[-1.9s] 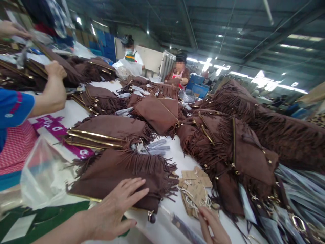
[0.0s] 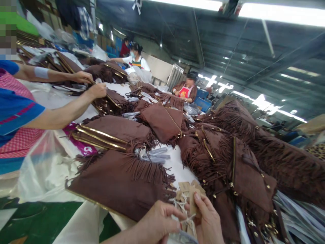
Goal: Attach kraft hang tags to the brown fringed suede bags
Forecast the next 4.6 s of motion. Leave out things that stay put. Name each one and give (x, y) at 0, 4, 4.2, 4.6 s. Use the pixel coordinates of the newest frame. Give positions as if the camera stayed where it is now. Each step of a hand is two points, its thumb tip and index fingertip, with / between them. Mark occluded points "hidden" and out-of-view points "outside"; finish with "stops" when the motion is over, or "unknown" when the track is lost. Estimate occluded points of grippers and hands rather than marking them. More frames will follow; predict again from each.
kraft hang tag with white string: (195, 201) hidden hidden (161, 216)
left hand: (183, 216)/(183, 215) (164, 236)/(163, 233) (166, 237)/(164, 230) (168, 236)/(166, 228)
right hand: (195, 197)/(196, 199) (167, 225)/(165, 222) (165, 224)/(164, 220) (162, 227)/(162, 224)

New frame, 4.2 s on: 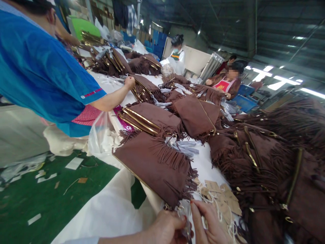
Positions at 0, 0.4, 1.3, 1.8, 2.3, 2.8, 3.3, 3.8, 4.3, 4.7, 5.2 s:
kraft hang tag with white string: hidden (189, 200) (188, 205) stops
left hand: (191, 220)/(189, 214) (194, 221)/(192, 213) (191, 229)/(190, 216) (195, 220)/(190, 216) (194, 219)/(189, 216) (196, 221)/(190, 217) stops

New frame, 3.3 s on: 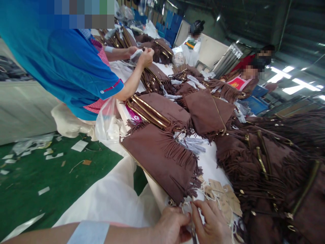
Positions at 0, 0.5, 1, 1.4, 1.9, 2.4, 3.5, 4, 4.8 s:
left hand: (198, 217)/(192, 213) (199, 219)/(193, 212) (199, 219)/(192, 213) (198, 219)/(192, 213) (198, 220)/(193, 213) (198, 220)/(193, 212) (197, 219)/(192, 210) (186, 219)/(189, 213) (190, 218)/(190, 216)
right hand: (194, 206)/(192, 206) (194, 206)/(194, 204) (196, 204)/(196, 202) (196, 203)/(196, 201) (196, 204)/(196, 202) (195, 204)/(194, 202) (194, 214)/(193, 209) (195, 209)/(195, 205) (193, 211)/(193, 206)

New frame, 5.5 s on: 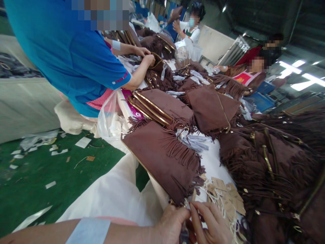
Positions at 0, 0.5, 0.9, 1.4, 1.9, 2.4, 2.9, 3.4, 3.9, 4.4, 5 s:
left hand: (196, 211)/(195, 216) (193, 211)/(194, 217) (180, 200)/(190, 218) (178, 204)/(186, 218) (179, 205)/(184, 220) (178, 201)/(184, 223) (178, 205)/(184, 224) (176, 204)/(182, 222) (176, 204)/(182, 223) (176, 205)/(180, 223) (178, 206)/(178, 223)
right hand: (193, 210)/(191, 206) (191, 203)/(189, 208) (188, 204)/(187, 208) (197, 212)/(192, 212) (190, 211)/(182, 214) (186, 206)/(183, 214) (188, 204)/(185, 210) (185, 208)/(185, 214) (185, 209)/(182, 209) (184, 205)/(185, 215) (187, 206)/(183, 213)

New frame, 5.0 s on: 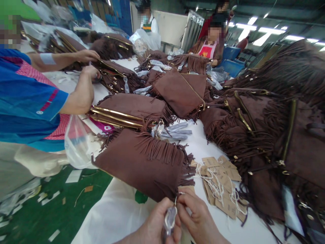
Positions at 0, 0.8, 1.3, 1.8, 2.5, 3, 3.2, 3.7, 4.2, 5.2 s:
kraft hang tag with white string: (186, 190) (185, 189) (186, 188) (186, 190) (187, 192) (188, 193) (188, 193) (185, 198) (177, 201) (179, 197)
left hand: (175, 205)/(177, 224) (174, 206)/(180, 222) (173, 203)/(181, 221) (169, 202)/(179, 219) (169, 200)/(180, 221) (169, 218)/(167, 230) (171, 215)/(178, 212) (171, 199)/(170, 206) (171, 198)/(169, 205) (173, 201)/(169, 202)
right hand: (181, 203)/(178, 213) (182, 201)/(175, 202) (180, 200)/(173, 205) (189, 202)/(180, 198) (205, 213)/(201, 213) (199, 215)/(196, 220) (200, 218)/(195, 222) (185, 211)/(181, 202) (173, 203)/(170, 199) (176, 203)/(173, 208)

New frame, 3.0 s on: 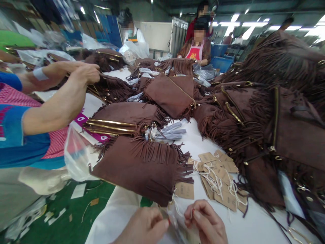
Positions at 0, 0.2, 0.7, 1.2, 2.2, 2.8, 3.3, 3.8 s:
kraft hang tag with white string: (185, 190) (185, 190) (182, 195) (174, 199) (176, 196) (177, 194) (181, 185) (184, 203)
left hand: (168, 217)/(168, 230) (169, 214)/(177, 210) (169, 198)/(168, 205) (168, 197)/(168, 204) (170, 200)/(167, 202) (169, 203)/(167, 206) (163, 198)/(162, 195) (167, 200)/(170, 203)
right hand: (196, 210)/(195, 216) (197, 212)/(193, 217) (183, 208)/(179, 200) (170, 202)/(167, 198) (173, 201)/(171, 207) (175, 196)/(173, 199) (185, 201)/(177, 187) (189, 208)/(185, 210)

